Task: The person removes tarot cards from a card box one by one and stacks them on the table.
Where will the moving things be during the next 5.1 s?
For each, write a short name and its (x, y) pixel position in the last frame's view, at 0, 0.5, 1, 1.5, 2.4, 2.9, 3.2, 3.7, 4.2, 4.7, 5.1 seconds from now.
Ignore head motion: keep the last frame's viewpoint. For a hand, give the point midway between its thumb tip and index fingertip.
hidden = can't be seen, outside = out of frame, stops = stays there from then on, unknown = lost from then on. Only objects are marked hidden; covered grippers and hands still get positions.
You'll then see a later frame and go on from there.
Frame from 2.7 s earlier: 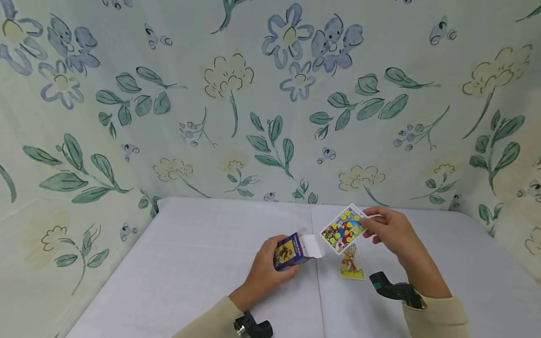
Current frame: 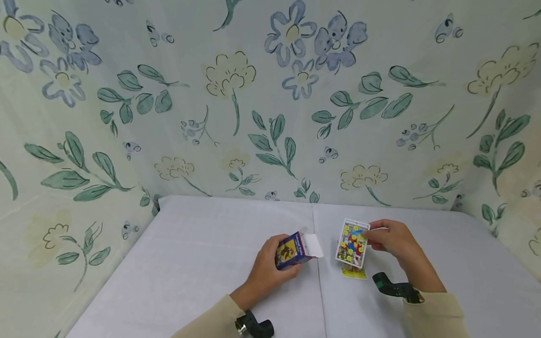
multicolored tarot card with yellow circles: (353, 244) (354, 249) (353, 254) (353, 256) (353, 257) stops
right hand: (371, 232) (370, 235) (366, 239) (366, 241) (365, 244) stops

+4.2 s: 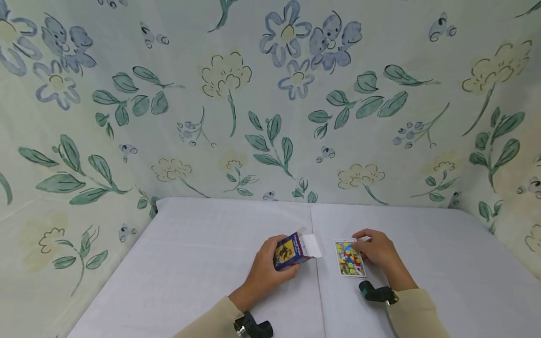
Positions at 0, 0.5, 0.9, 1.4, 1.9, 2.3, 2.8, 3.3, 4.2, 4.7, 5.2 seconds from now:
right hand: (360, 244) (361, 246) (361, 245) (360, 245) (360, 245) (360, 244) (357, 241) (349, 232) (338, 230) (328, 232) (319, 237)

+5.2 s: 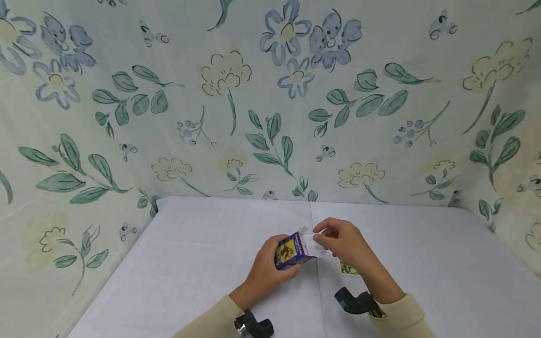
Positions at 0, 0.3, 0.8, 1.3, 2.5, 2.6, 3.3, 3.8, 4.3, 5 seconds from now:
white tarot card with red-robed figure: hidden hidden hidden hidden (308, 245) (309, 245) (311, 245) (314, 243) (316, 243) (321, 239)
right hand: (319, 235) (315, 237) (312, 241) (312, 244) (314, 243) (315, 242) (321, 238) (328, 233) (334, 232) (341, 228)

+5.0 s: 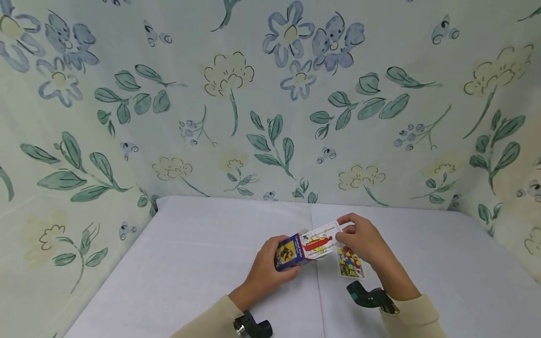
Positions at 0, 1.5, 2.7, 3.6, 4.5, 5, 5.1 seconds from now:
white tarot card with red-robed figure: (320, 241) (335, 227) (349, 231) (357, 235) (357, 244) (356, 247) (355, 248)
right hand: (341, 230) (360, 217) (365, 216) (370, 222) (368, 232) (369, 237) (368, 238)

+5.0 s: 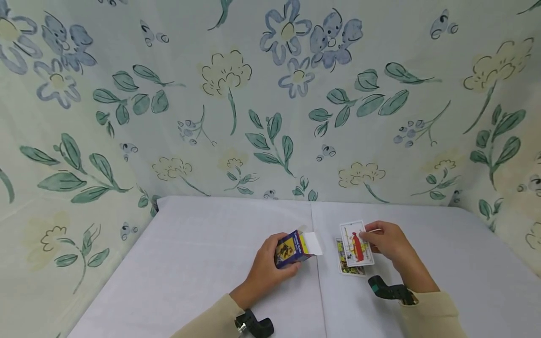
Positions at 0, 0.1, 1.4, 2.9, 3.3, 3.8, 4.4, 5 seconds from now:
white tarot card with red-robed figure: (357, 244) (355, 245) (353, 254) (351, 257) (350, 257) (351, 257) (350, 258) (347, 267)
right hand: (369, 234) (369, 235) (364, 245) (365, 251) (366, 250) (365, 250) (365, 248) (348, 228)

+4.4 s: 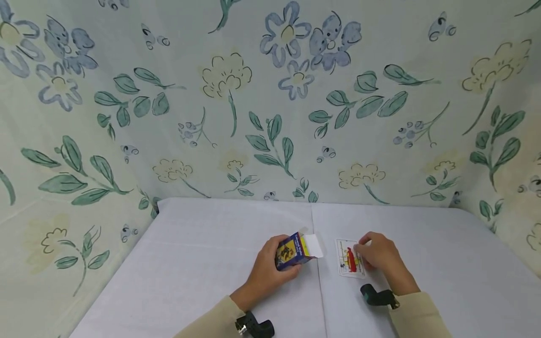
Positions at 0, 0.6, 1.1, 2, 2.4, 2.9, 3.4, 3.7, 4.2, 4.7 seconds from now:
right hand: (366, 249) (349, 230) (335, 230) (319, 233) (318, 238) (314, 245) (313, 248) (313, 248) (316, 244) (319, 242)

